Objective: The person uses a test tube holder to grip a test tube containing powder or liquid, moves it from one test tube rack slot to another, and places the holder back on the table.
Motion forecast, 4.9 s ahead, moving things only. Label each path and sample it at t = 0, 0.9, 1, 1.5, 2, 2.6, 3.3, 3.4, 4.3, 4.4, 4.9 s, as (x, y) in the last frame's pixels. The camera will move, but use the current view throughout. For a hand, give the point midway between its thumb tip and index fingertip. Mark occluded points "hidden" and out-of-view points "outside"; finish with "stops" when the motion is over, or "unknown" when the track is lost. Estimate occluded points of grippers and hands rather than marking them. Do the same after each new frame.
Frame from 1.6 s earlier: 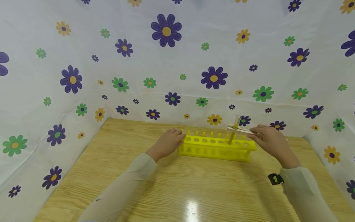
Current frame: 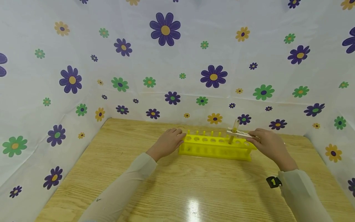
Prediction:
glass test tube: (234, 133) (232, 135) (232, 134) (232, 136) (232, 136) (232, 137) stops
wooden test tube holder clamp: (248, 136) (246, 138) (246, 138) (247, 139) (246, 139) (246, 140) stops

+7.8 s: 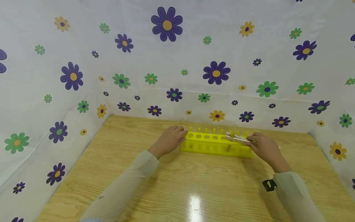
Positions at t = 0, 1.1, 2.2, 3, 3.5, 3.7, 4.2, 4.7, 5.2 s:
right hand: (235, 140) (236, 141) (237, 141) (239, 141) (239, 141) (239, 141) (240, 141) (241, 142) (243, 142)

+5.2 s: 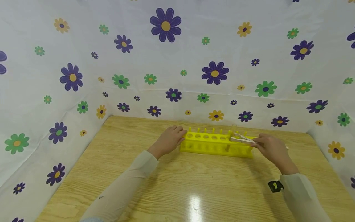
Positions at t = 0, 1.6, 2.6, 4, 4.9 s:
wooden test tube holder clamp: (252, 142) (260, 146) (263, 147) (260, 152) (241, 165)
right hand: (242, 142) (248, 146) (251, 146) (246, 152) (228, 162)

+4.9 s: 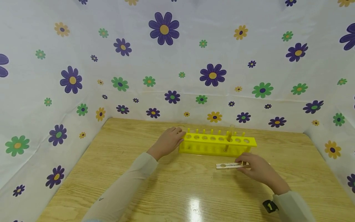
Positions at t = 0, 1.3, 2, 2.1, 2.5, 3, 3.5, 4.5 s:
wooden test tube holder clamp: (240, 165) (221, 184) (214, 189) (213, 189) (212, 190) (211, 191) stops
right hand: (227, 163) (211, 179) (204, 186) stops

